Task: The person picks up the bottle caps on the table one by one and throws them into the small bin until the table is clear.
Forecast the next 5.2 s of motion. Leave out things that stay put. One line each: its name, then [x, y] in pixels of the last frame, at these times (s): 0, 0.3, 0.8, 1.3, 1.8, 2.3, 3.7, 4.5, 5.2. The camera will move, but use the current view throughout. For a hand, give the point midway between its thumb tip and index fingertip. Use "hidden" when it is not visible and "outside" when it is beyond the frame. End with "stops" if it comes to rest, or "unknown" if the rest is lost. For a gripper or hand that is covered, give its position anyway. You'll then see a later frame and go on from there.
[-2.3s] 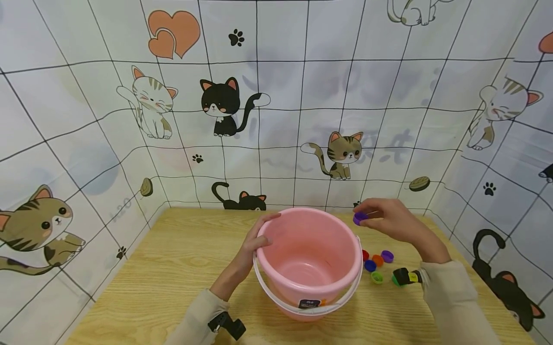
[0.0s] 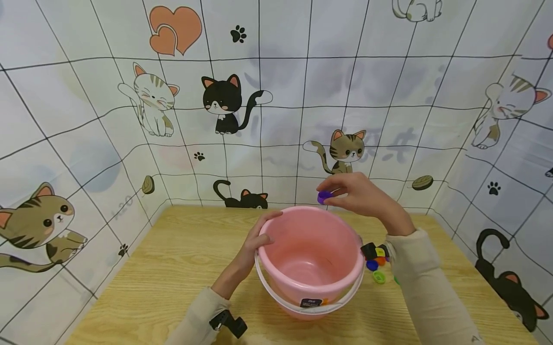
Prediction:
right hand: [326, 198] [323, 199] [322, 201] [321, 201] [320, 202] [319, 203] [362, 214] [393, 239] [396, 244]

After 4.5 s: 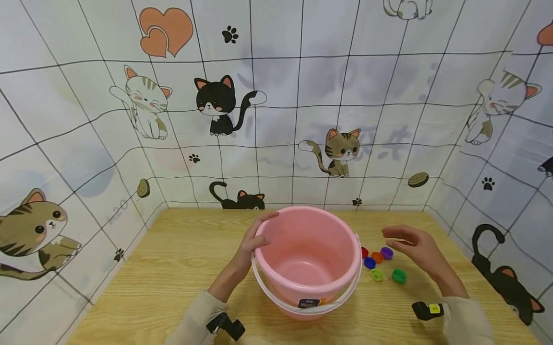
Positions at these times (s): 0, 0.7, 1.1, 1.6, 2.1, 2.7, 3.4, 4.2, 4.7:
right hand: [389, 237] [393, 241] [393, 246] [390, 250] [390, 253] [391, 256] [394, 255] [392, 248] [388, 243]

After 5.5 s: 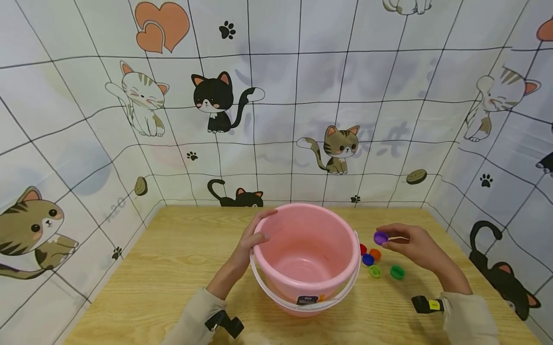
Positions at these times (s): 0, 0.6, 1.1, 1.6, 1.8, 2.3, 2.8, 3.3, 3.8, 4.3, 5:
purple bottle cap: [381, 238] [377, 235] [374, 228] [369, 221] [369, 219] [367, 218] [364, 215] [363, 213] [360, 210] [357, 209] [352, 207]
right hand: [383, 238] [380, 234] [376, 228] [372, 220] [372, 219] [369, 217] [367, 215] [365, 214] [362, 210] [359, 209] [354, 207]

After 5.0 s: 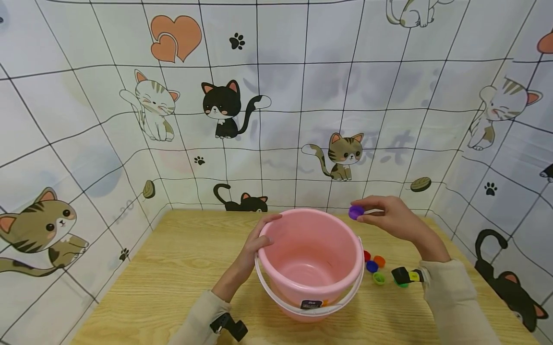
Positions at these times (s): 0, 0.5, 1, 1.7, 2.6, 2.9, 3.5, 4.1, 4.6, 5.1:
purple bottle cap: [356, 212] [353, 210] [348, 207] [340, 204] [329, 200] [324, 200] [317, 198] stops
right hand: [358, 212] [355, 209] [350, 207] [342, 203] [333, 201] [329, 200] [320, 199] stops

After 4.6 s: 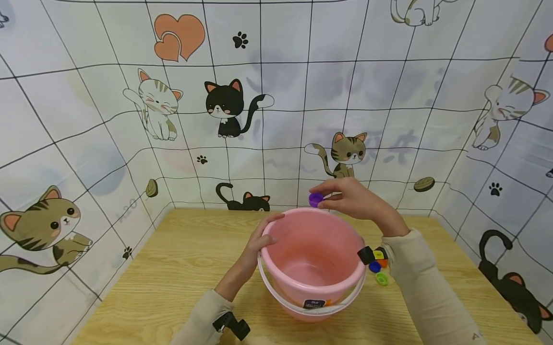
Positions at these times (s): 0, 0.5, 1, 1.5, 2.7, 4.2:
purple bottle cap: [316, 199] [317, 199] [311, 261] hidden hidden hidden
right hand: [319, 200] [320, 200] [319, 200] [321, 198] [348, 209] [373, 244]

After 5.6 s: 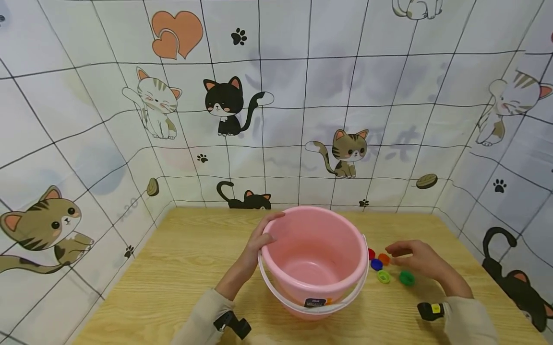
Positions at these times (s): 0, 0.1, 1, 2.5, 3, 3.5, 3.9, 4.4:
dark green bottle cap: [407, 278] [407, 278] [407, 278] [406, 276] [406, 269] [407, 266] [404, 263] [403, 260]
right hand: [390, 257] [392, 257] [402, 261] [411, 280] [409, 271] [409, 267] [407, 266] [406, 263]

